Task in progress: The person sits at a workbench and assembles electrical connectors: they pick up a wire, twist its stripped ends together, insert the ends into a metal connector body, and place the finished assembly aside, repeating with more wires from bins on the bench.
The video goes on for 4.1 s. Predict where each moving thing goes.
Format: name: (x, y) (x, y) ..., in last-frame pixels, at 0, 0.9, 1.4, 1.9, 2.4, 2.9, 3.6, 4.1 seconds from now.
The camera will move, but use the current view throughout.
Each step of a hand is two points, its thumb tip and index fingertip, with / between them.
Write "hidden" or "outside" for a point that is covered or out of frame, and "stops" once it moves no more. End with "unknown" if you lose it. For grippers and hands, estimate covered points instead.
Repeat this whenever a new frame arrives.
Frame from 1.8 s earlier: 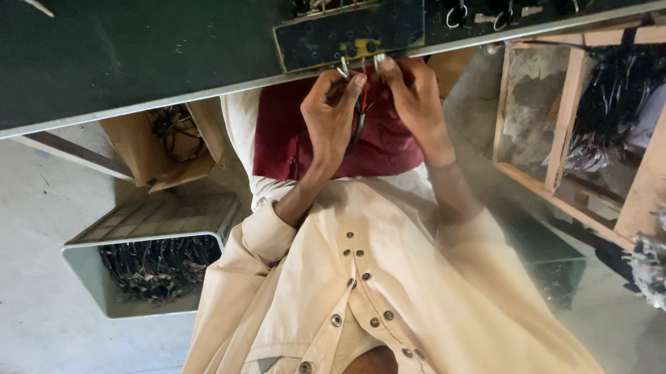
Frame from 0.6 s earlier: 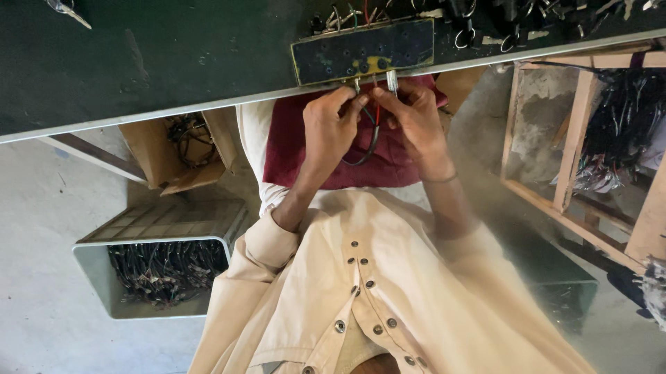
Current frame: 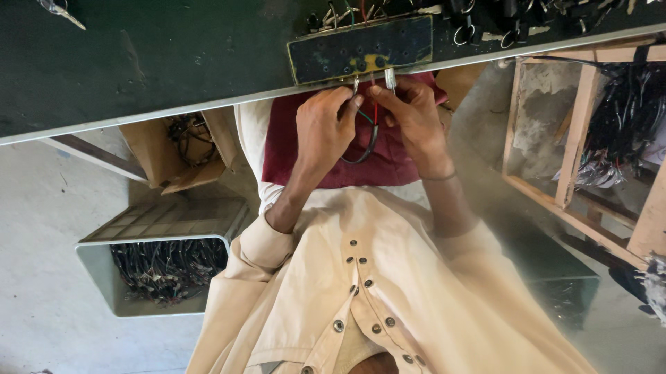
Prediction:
black ignition switch with wires: (371, 140) (370, 136) (367, 135) (369, 127) (370, 126) (415, 134) (404, 111) (415, 117)
black-headed keys on a ring: hidden hidden hidden hidden hidden hidden (451, 109) outside
left hand: (360, 97)/(352, 101) (351, 94)/(344, 103) (350, 84)/(343, 94) (377, 98)/(386, 109) (366, 72)/(382, 86) (371, 115)/(361, 103) (424, 146)/(438, 104) (439, 122)/(446, 91)
right hand: (375, 89)/(370, 90) (379, 84)/(375, 87) (367, 93)/(365, 94) (395, 99)/(383, 87) (321, 109)/(314, 93) (428, 133)/(436, 110) (444, 116)/(444, 103) outside

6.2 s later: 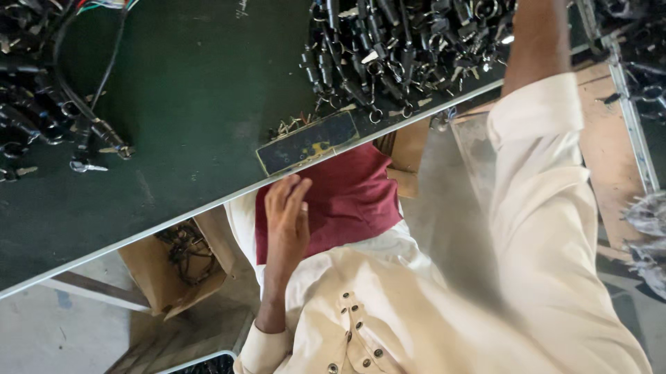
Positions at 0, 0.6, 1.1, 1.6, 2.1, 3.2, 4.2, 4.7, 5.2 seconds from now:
black ignition switch with wires: hidden hidden (281, 149) (318, 175) (320, 181) (338, 189) (328, 180) stops
left hand: (301, 205)/(304, 182) (314, 197)/(313, 171) (278, 148)/(297, 137) (320, 177)/(327, 169) (309, 177)/(321, 163) (330, 193)/(331, 183) (331, 190)/(327, 183) (330, 190)/(328, 182) (328, 187)/(334, 183)

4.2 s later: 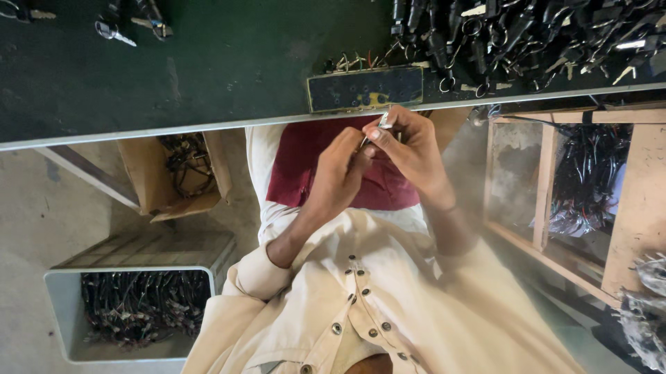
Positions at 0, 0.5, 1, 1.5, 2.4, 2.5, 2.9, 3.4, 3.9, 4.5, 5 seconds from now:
black ignition switch with wires: (373, 137) (378, 138) (374, 143) (373, 146) (369, 159) (373, 159) (374, 161) (377, 156) stops
left hand: (372, 149)/(371, 140) (373, 148)/(374, 139) (371, 145)/(377, 142) (369, 147)/(374, 143) (365, 154)/(370, 149) (369, 158)/(373, 154) (374, 165)/(375, 162) (377, 160)/(381, 158) (369, 151)/(372, 151) (374, 153)/(377, 149) (372, 133)/(371, 143)
right hand: (371, 131)/(375, 137) (379, 133)/(383, 137) (386, 134)/(374, 136) (387, 133)/(371, 133) (374, 155)/(374, 148) (380, 157)/(379, 147) (383, 153)/(382, 153) (390, 145)/(390, 147) (381, 142)/(380, 143) (381, 147)/(380, 147) (405, 151)/(400, 143)

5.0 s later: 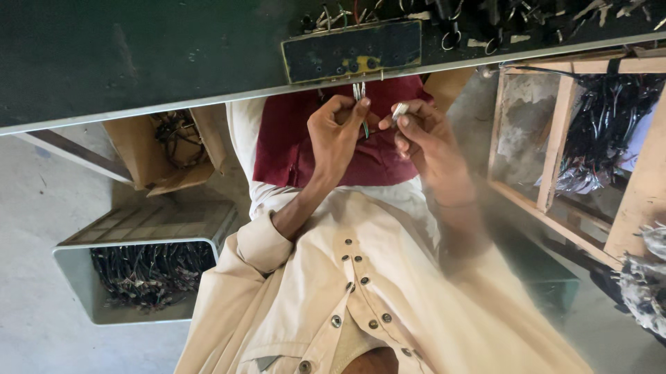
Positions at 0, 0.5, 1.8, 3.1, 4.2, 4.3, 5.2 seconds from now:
black ignition switch with wires: (368, 123) (368, 109) (362, 115) (353, 115) (346, 114) (339, 122) (345, 140)
left hand: (365, 100)/(364, 111) (364, 86)/(361, 94) (352, 89)/(347, 99) (349, 77)/(340, 95) (377, 163)/(395, 135) (379, 160)/(397, 130) (391, 152)/(395, 126)
right hand: (403, 121)/(397, 111) (391, 99)/(386, 109) (369, 84)/(368, 88) (380, 111)/(360, 91) (400, 138)/(393, 132) (407, 136)/(397, 125) (519, 117)/(516, 88)

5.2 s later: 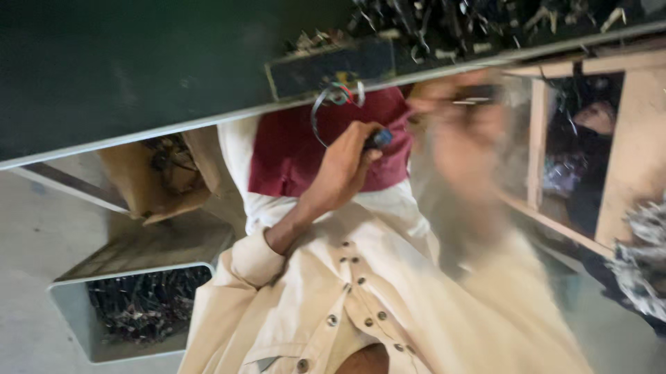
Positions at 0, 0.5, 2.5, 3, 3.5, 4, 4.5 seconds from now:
black ignition switch with wires: (331, 140) (332, 146) outside outside hidden hidden hidden
black ignition switch with wires: hidden hidden hidden (352, 120) (365, 141) (360, 143) (345, 141)
black-headed keys on a ring: (471, 97) (435, 112) (95, 8) (95, 8) hidden hidden hidden
left hand: (377, 153)/(377, 129) (381, 151)/(377, 125) (338, 133)/(343, 104) (343, 105)/(349, 89) (358, 145)/(358, 131) (358, 145)/(362, 138) (346, 135)/(355, 131)
right hand: (481, 108)/(476, 84) (417, 118)/(436, 96) outside (330, 172)/(321, 160) (380, 115)/(363, 116) (383, 122)/(374, 111) (384, 150)/(379, 147)

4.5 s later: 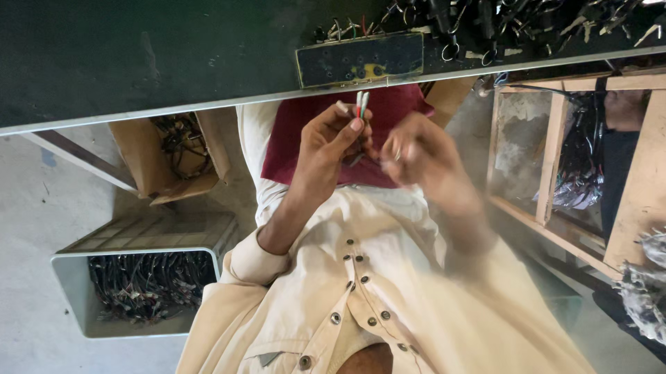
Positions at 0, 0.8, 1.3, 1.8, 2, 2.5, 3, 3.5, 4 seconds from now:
black ignition switch with wires: (359, 130) (375, 137) (374, 135) (371, 136) (373, 138) (367, 141) (368, 138) (369, 136) (377, 138)
left hand: (361, 123)/(369, 121) (377, 140)/(384, 131) (371, 137)/(374, 131) (372, 140)/(369, 133) (371, 143)/(371, 138) (368, 143)/(366, 140) (362, 142)/(362, 138) (367, 138)/(366, 135) (373, 139)/(372, 137)
right hand: (399, 140)/(394, 137) (385, 122)/(391, 108) (391, 115)/(378, 112) (381, 123)/(372, 117) (376, 127)/(369, 121) (366, 135)/(359, 128) (366, 128)/(363, 127) (381, 125)/(383, 125) (392, 121)/(387, 122)

